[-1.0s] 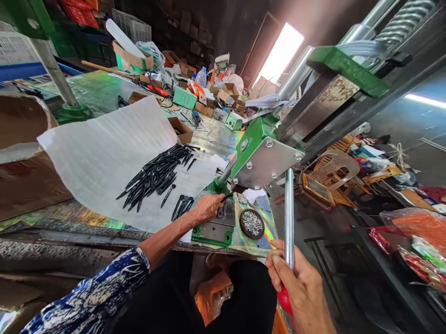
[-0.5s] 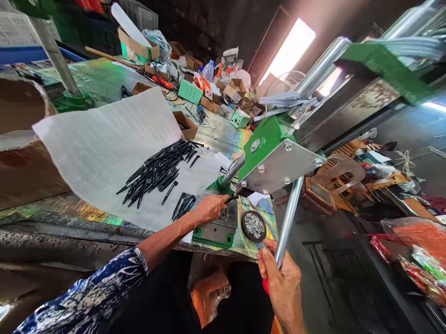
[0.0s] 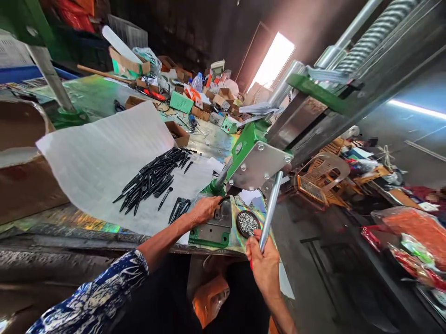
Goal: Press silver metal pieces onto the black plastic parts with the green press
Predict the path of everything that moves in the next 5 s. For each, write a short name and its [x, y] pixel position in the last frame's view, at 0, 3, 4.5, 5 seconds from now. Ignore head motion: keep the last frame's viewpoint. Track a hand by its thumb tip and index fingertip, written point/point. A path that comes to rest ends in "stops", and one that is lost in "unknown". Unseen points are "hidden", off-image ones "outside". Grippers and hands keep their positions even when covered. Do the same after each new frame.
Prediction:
steel press lever with red knob: [269, 215] [306, 239] stops
left hand: [217, 208]/[221, 204] [165, 204]/[162, 202] stops
right hand: [252, 237]/[254, 236] [253, 230]/[255, 234] [254, 223]/[254, 229] [256, 223]/[257, 227]

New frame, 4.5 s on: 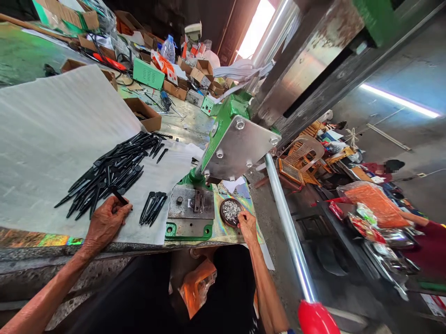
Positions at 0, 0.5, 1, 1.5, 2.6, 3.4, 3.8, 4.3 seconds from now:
black plastic part: [119, 197] [115, 201] [165, 216] [175, 222] [171, 223] [186, 195] [191, 190] [192, 189]
small silver metal piece: hidden [237, 216] [225, 218] [197, 228] [194, 224] hidden hidden hidden
left hand: [131, 204]/[128, 204] [131, 205]/[126, 201] [178, 220]/[175, 218] [187, 225]/[187, 222] [188, 225]/[189, 222] [191, 200]/[191, 200] [194, 196]/[193, 196] [194, 197]/[194, 196]
right hand: [237, 210]/[237, 216] [239, 210]/[240, 214] [228, 217]/[229, 218] [202, 227]/[203, 231] [196, 225]/[198, 235] [198, 221]/[199, 214] [294, 237]/[271, 222] [306, 252]/[282, 228]

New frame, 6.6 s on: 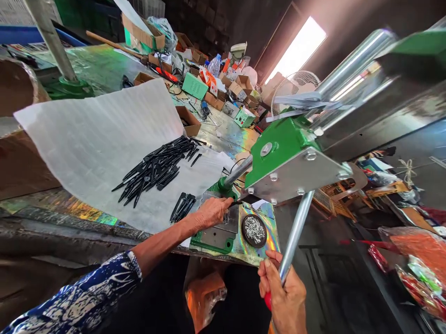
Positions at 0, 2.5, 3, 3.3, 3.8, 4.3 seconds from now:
steel press lever with red knob: [294, 239] [349, 278] stops
left hand: [226, 210]/[230, 205] [163, 186]/[167, 183] [162, 191]/[166, 188] [158, 194]/[159, 192] [160, 196]/[159, 196] [172, 197]/[172, 195]

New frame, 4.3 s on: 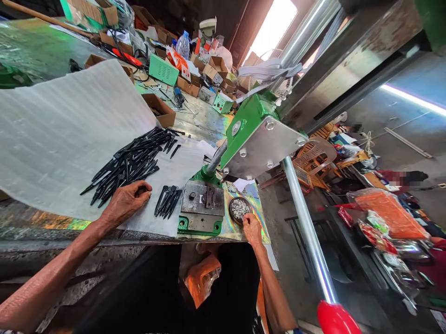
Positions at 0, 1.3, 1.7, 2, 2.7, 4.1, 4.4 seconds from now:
black plastic part: [141, 191] [160, 198] [182, 214] [184, 214] [183, 214] [204, 185] [204, 185]
left hand: [151, 193]/[151, 192] [175, 199]/[171, 203] [191, 206]/[185, 214] [194, 208]/[186, 216] [193, 212]/[189, 213] [208, 191]/[206, 194] [209, 192]/[207, 194]
right hand: [242, 215]/[243, 218] [237, 216]/[237, 218] [200, 224]/[197, 222] [200, 223]/[199, 213] [197, 226]/[198, 214] [267, 234]/[265, 224] [294, 249]/[291, 238]

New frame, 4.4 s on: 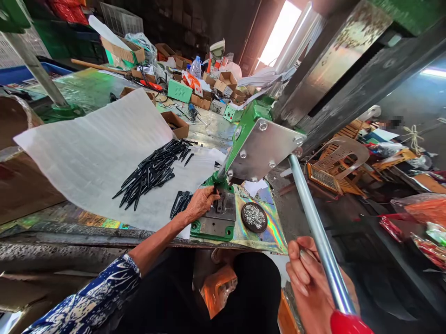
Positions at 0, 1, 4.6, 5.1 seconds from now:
black plastic part: [215, 189] [224, 191] hidden hidden
left hand: [219, 196]/[218, 198] [220, 198]/[220, 199] [157, 183]/[162, 180] [160, 187]/[163, 185]
right hand: [302, 250]/[299, 240] [328, 277]/[303, 246] unknown

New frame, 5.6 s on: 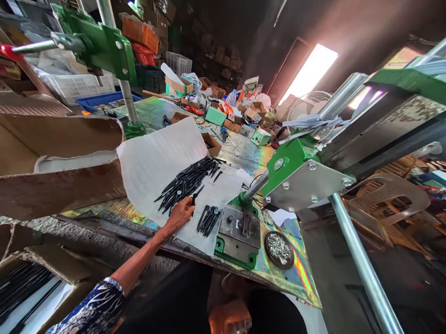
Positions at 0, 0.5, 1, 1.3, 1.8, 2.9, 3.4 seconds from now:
black plastic part: [193, 200] [192, 204] [192, 203] [191, 204] [188, 203] [239, 239] [241, 244]
left hand: [195, 207]/[195, 206] [196, 212]/[194, 210] [195, 211]/[194, 210] [195, 212]/[194, 210] [194, 210]/[193, 207] [251, 247]/[245, 243] [252, 251]/[249, 248]

